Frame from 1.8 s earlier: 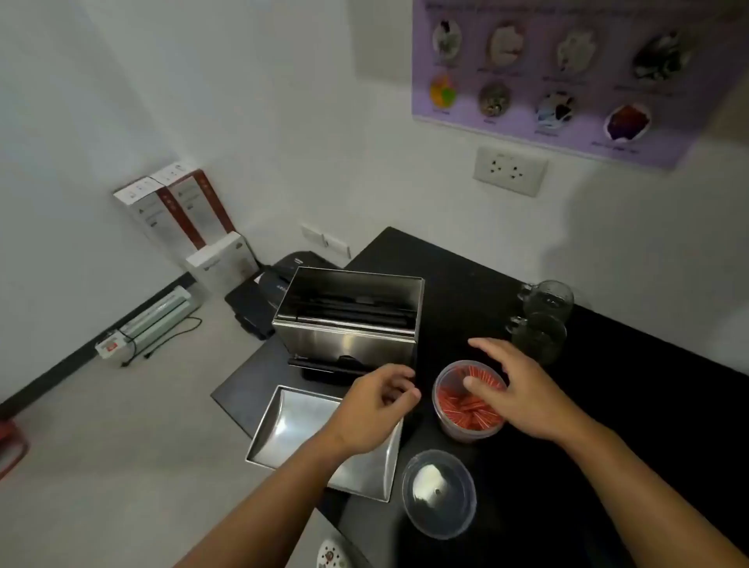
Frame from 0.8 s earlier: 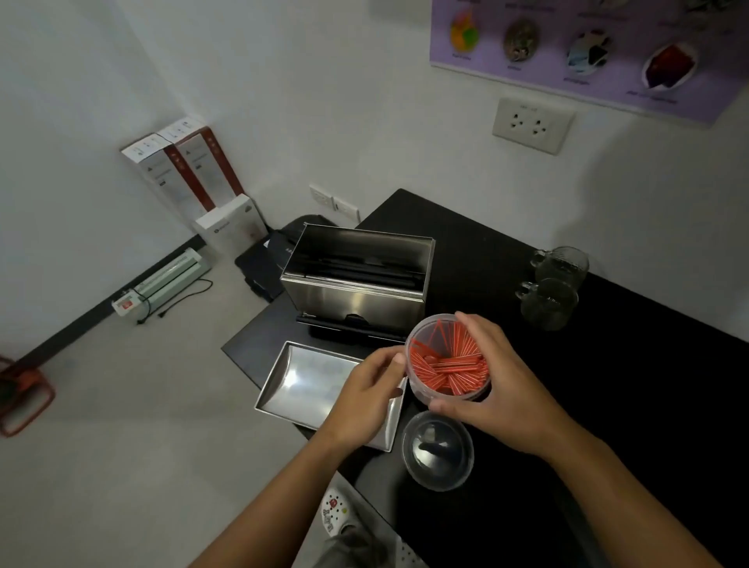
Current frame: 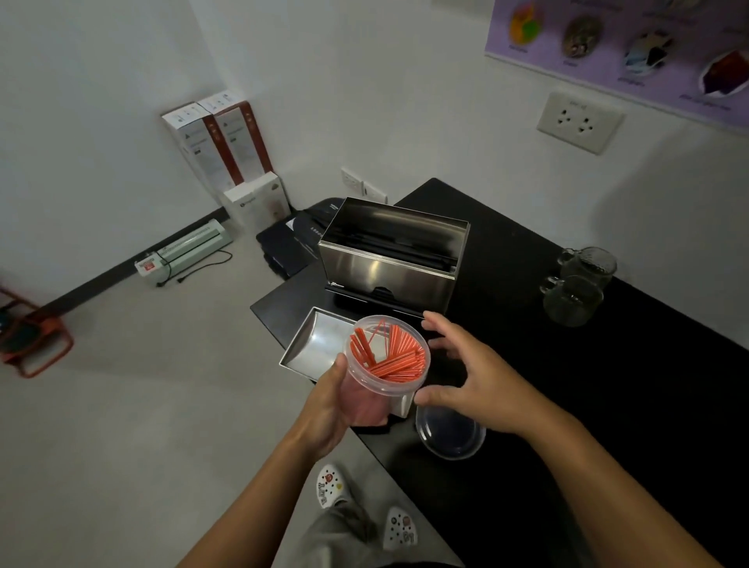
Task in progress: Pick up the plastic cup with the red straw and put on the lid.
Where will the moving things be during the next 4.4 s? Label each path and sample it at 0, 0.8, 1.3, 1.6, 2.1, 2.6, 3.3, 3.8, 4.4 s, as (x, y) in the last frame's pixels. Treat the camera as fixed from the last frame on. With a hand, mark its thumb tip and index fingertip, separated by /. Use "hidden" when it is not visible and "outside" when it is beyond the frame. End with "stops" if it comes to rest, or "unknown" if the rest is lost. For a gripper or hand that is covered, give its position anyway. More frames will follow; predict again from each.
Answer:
clear plastic cup of red straws: (380, 370) (359, 372) (369, 336) (373, 331) (388, 337) (388, 321) (387, 317) (383, 324) (380, 330)
round clear plastic lid: (451, 427) (450, 403) (404, 294) (406, 295) (404, 317) (413, 311) (413, 307) (423, 316) (406, 313)
left hand: (351, 348)/(386, 346) (328, 353)/(360, 348) (333, 306)/(372, 307) (346, 294)/(383, 297) (343, 298)/(399, 318) (357, 303)/(374, 307) (360, 279)/(381, 291) (347, 284)/(376, 296) (347, 293)/(372, 310)
right hand: (411, 399)/(421, 309) (455, 369)/(452, 372) (418, 322)/(412, 292) (403, 339)/(397, 309) (383, 349)/(401, 317) (382, 332)/(408, 264) (390, 324)/(403, 251) (398, 328)/(411, 259) (382, 333)/(394, 265)

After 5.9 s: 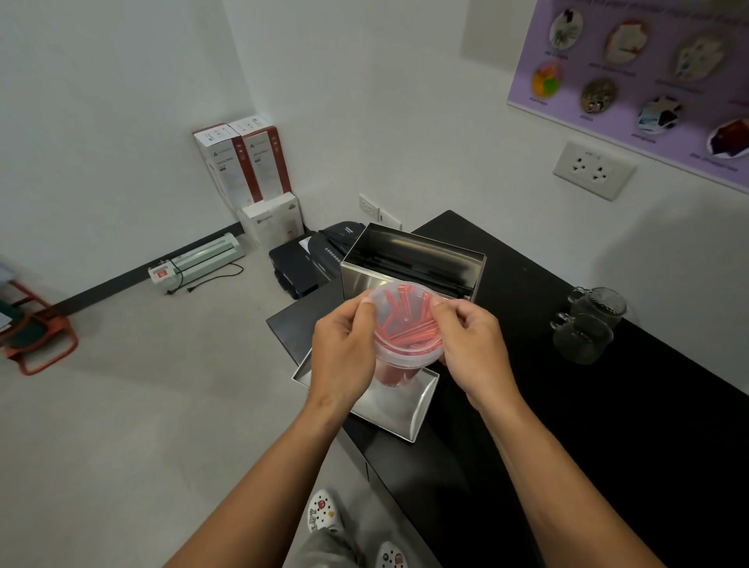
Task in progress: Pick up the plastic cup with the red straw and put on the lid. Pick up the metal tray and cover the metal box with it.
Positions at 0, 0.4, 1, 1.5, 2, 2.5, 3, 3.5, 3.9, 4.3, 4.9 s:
clear plastic cup of red straws: (404, 337) (402, 334) (397, 342) (453, 344) (508, 385) stops
round clear plastic lid: (406, 317) (405, 313) (399, 323) (454, 330) (513, 373) (520, 384) stops
shiny metal tray: (382, 396) (382, 396) (382, 396) (382, 396) (382, 396) (382, 396) (365, 373) (352, 374) (337, 353) (353, 349) (363, 165)
left hand: (366, 294)/(400, 289) (377, 310)/(380, 282) (359, 308)/(373, 295) (420, 336)/(431, 315) (482, 372)/(490, 353) (445, 371)/(445, 354) (340, 346)/(326, 331) (312, 358)/(319, 360) (288, 303)/(306, 289) (282, 280)/(290, 269) (324, 223)/(305, 194)
right hand: (436, 295)/(421, 315) (436, 283)/(419, 320) (433, 298)/(412, 314) (487, 316)/(477, 312) (541, 369)/(537, 361) (545, 363)/(548, 345) (420, 380)/(428, 360) (408, 380)/(415, 368) (415, 350)/(424, 320) (423, 371)/(418, 350) (457, 222)/(448, 225)

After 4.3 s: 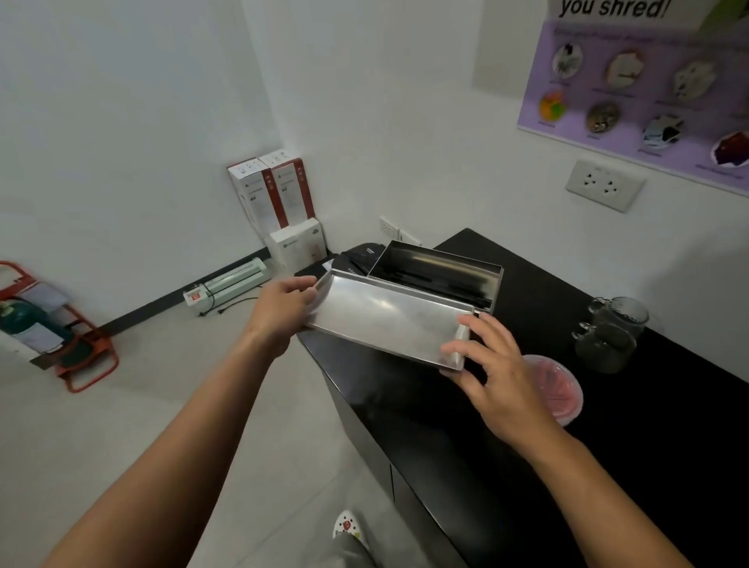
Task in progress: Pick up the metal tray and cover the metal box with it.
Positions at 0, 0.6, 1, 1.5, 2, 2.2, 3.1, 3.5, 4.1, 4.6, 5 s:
shiny metal tray: (389, 320) (403, 210) (411, 187) (419, 214) (428, 224) (430, 225) (427, 230) stops
left hand: (315, 290)/(321, 281) (352, 239)/(335, 214) (373, 227)/(372, 217) (389, 244)/(378, 258) (396, 245)/(385, 251) (398, 247)/(388, 254) (396, 249)/(385, 251) (393, 250)/(385, 254) (392, 253)/(381, 255) (391, 258)/(385, 256) (391, 258)/(384, 246)
right hand: (446, 371)/(440, 352) (472, 233)/(464, 235) (469, 207)/(494, 192) (474, 240)/(499, 237) (479, 250)/(503, 248) (481, 249)/(504, 249) (484, 260)/(507, 259) (485, 262)/(507, 261) (484, 267)/(507, 266) stops

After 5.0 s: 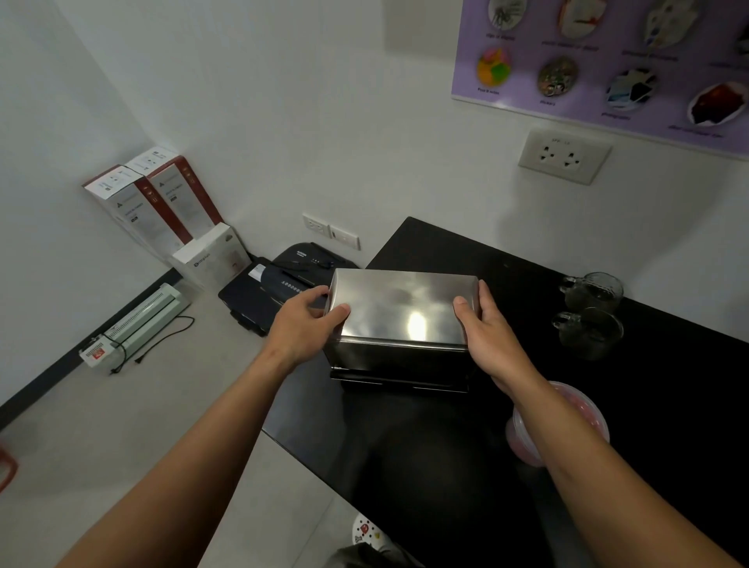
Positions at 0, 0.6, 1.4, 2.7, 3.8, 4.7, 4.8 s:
shiny metal tray: (403, 307) (402, 306) (399, 306) (404, 307) (408, 288) (438, 217) (440, 213)
stainless steel dispenser box: (399, 357) (399, 357) (399, 357) (402, 357) (398, 335) (424, 257) (426, 253)
left hand: (344, 303)/(328, 283) (344, 301)/(328, 281) (363, 306)/(355, 277) (342, 325)/(326, 297) (346, 289)/(350, 283) (386, 214)/(389, 222) (388, 210)/(391, 218)
right hand: (458, 295)/(481, 276) (455, 296)/(478, 277) (432, 305)/(438, 278) (461, 327)/(481, 312) (446, 315)/(459, 303) (468, 239)/(481, 241) (469, 235)/(483, 235)

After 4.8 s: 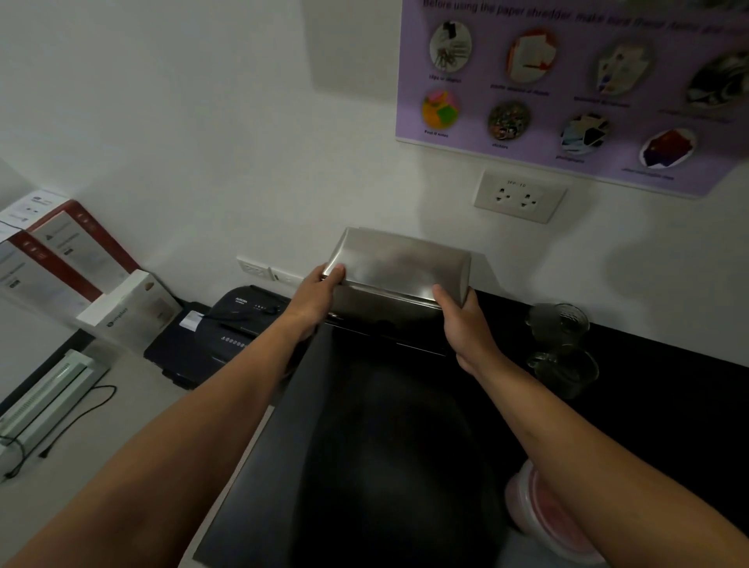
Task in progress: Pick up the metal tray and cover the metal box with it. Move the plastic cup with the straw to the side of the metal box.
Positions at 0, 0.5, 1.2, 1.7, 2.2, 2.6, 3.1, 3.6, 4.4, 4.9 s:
clear plastic cup of red straws: (542, 512) (542, 512) (542, 512) (542, 512) (542, 512) (559, 504) (542, 473) (510, 395) (504, 315) (504, 307)
round clear plastic lid: (556, 512) (556, 512) (556, 512) (556, 512) (556, 512) (572, 503) (553, 470) (518, 386) (510, 301) (511, 293)
stainless steel dispenser box: (390, 310) (392, 296) stops
left hand: (340, 266)/(344, 273) (344, 251)/(347, 263) (340, 271)/(320, 269) (424, 405)/(420, 381) (552, 546)/(509, 474) (589, 563)/(529, 484) (549, 510)/(549, 463) (516, 415)/(507, 376) (499, 321)/(494, 303) (504, 306)/(497, 292)
right hand: (435, 288)/(447, 283) (435, 269)/(457, 269) (466, 295)/(477, 286) (560, 417)/(545, 373) (632, 551)/(608, 469) (606, 565)/(592, 478) (578, 520)/(571, 443) (536, 423)/(532, 367) (524, 332)/(519, 297) (524, 323)/(520, 292)

